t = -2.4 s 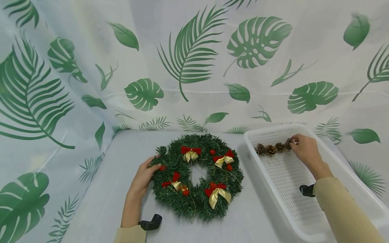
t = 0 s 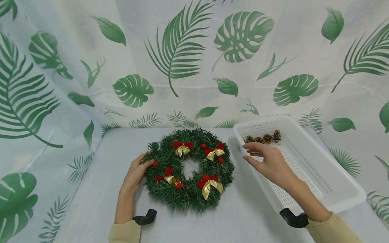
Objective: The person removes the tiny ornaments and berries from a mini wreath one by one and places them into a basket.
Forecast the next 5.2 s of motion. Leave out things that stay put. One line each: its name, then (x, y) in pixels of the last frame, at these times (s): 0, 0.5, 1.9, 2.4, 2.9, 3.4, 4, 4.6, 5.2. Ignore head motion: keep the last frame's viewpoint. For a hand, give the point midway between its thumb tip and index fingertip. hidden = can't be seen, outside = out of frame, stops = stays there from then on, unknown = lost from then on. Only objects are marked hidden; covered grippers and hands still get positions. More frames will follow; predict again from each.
small red berry ornament: (205, 178) (205, 178) (205, 178) (204, 177) (204, 177) (207, 172) (210, 167) (216, 164) (230, 162)
right hand: (250, 153) (239, 160) (209, 173) (209, 175) (209, 176) (211, 168) (215, 166) (220, 164) (235, 162)

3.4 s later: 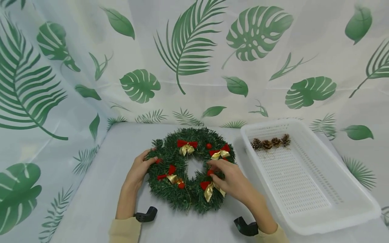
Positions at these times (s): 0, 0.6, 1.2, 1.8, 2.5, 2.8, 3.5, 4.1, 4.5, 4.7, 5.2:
small red berry ornament: (210, 173) (215, 169) (221, 166) (236, 166) (252, 162) (257, 158) (265, 151) (264, 149) (261, 150) stops
right hand: (215, 169) (219, 168) (225, 166) (241, 166) (255, 164) (261, 160) (270, 153) (268, 151) (266, 151) (265, 151) (262, 154)

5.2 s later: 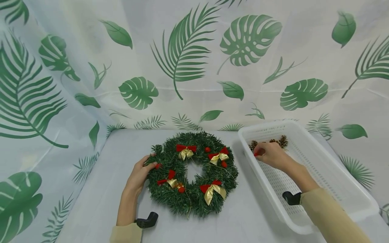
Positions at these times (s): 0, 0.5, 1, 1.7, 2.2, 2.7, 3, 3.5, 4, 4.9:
right hand: (260, 156) (258, 156) (256, 158) (256, 159) (258, 156) (260, 154) (258, 153) (252, 151) (238, 157) (229, 164)

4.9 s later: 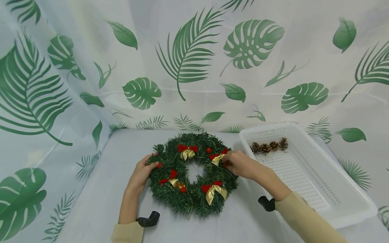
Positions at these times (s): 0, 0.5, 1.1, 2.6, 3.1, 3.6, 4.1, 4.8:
small red berry ornament: (225, 165) (225, 164) (226, 164) (233, 156) (240, 150) (251, 147) (258, 149) (260, 154)
right hand: (230, 165) (230, 166) (231, 165) (238, 157) (245, 152) (257, 148) (263, 151) (264, 156)

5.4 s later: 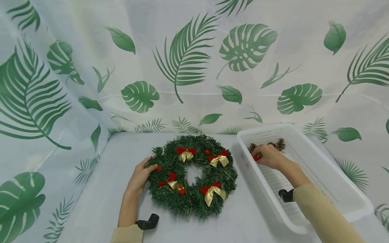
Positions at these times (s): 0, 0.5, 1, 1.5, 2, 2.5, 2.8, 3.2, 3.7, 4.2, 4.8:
right hand: (259, 159) (259, 161) (259, 162) (260, 162) (265, 161) (264, 161) (263, 160) (262, 159) (258, 154) (246, 156) (229, 153)

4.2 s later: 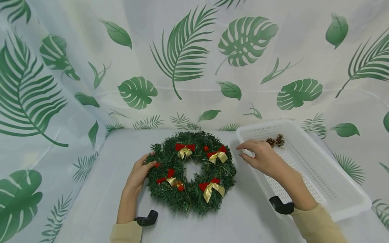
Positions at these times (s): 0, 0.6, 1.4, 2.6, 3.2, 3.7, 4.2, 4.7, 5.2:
small red berry ornament: (206, 148) (206, 148) (206, 148) (206, 148) (206, 147) (210, 146) (215, 144) (221, 145) (228, 144)
right hand: (244, 152) (228, 149) (212, 147) (210, 149) (210, 148) (213, 147) (219, 147) (224, 147) (231, 147)

